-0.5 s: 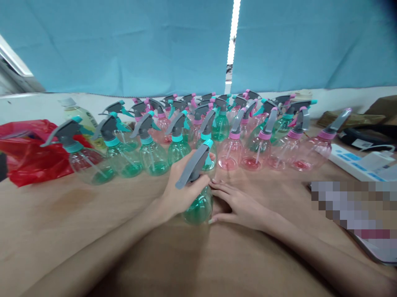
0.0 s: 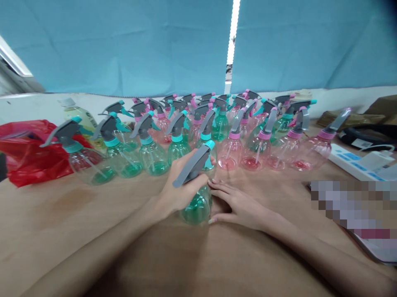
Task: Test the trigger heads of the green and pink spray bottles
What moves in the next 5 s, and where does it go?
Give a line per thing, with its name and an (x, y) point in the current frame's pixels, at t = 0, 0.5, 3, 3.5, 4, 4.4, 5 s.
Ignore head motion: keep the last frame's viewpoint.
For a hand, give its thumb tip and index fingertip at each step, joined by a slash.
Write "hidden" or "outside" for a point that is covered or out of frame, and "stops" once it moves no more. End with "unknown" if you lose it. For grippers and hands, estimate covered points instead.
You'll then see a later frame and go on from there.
green spray bottle with grey trigger head: (195, 193) (195, 191) hidden (196, 191) (196, 191) (197, 191) (179, 200)
left hand: (203, 175)/(205, 173) (202, 173)/(210, 165) unknown

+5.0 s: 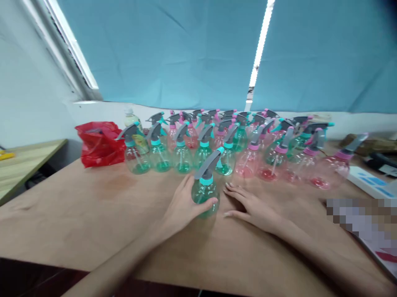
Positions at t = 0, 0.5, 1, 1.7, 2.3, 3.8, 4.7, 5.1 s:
green spray bottle with grey trigger head: (205, 190) (102, 184) (109, 162) (114, 153) stops
green spray bottle with grey trigger head: (136, 155) (136, 155) (136, 155) (133, 161) (149, 200) (212, 192) (214, 189) (214, 189)
left hand: (214, 198)/(203, 178) (110, 185)/(106, 174) (110, 162)/(106, 154) unknown
right hand: (227, 216)/(224, 190) (172, 193)/(175, 181) (124, 166)/(140, 151) (121, 168)/(139, 152) (137, 212)/(157, 185) (234, 198)/(231, 182) stops

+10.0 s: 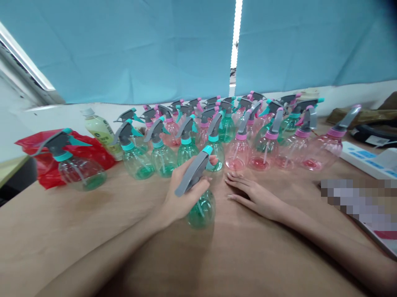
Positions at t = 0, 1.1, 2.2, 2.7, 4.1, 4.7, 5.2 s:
left hand: (208, 179)/(216, 159) (207, 179)/(215, 161) (210, 180)/(218, 167) (208, 180)/(215, 163) (211, 180)/(215, 158) (206, 183)/(215, 171) (208, 181)/(216, 169)

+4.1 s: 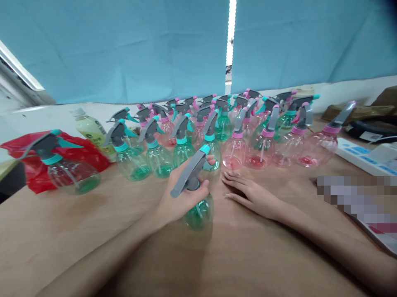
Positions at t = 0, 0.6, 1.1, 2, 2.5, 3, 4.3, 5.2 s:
green spray bottle with grey trigger head: (197, 199) (196, 200) (197, 200) (195, 203) (137, 219) (92, 186) (98, 168) (98, 168)
green spray bottle with grey trigger head: (130, 158) (130, 158) (130, 158) (130, 158) (130, 158) (130, 158) (127, 171) (174, 217)
left hand: (207, 181)/(211, 157) (201, 184)/(211, 171) (203, 182)/(212, 169) (205, 200)/(192, 165) (143, 222)/(134, 200) (94, 183)/(85, 172) (85, 198)/(83, 185) (184, 187)/(193, 173)
right hand: (228, 198)/(221, 179) (227, 198)/(221, 179) (227, 198)/(220, 179) (226, 198)/(219, 180) (220, 203)/(219, 193) (132, 182)/(138, 166) (125, 182)/(133, 161) (199, 229)/(197, 201)

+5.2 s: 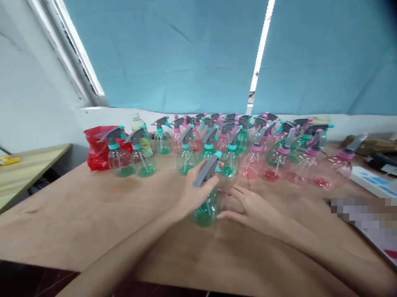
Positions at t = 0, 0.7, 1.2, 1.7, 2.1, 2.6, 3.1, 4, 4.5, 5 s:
green spray bottle with grey trigger head: (205, 198) (221, 185) stops
left hand: (214, 177)/(222, 168) (228, 170)/(234, 168) (227, 172)/(232, 171) (228, 172)/(233, 164) (228, 172)/(236, 158) (229, 171)/(236, 158) (227, 171)/(237, 159) (227, 171)/(233, 167) (228, 170)/(232, 164) (231, 169)/(234, 157)
right hand: (221, 214)/(218, 194) (238, 219)/(232, 190) (239, 217)/(232, 190) unknown

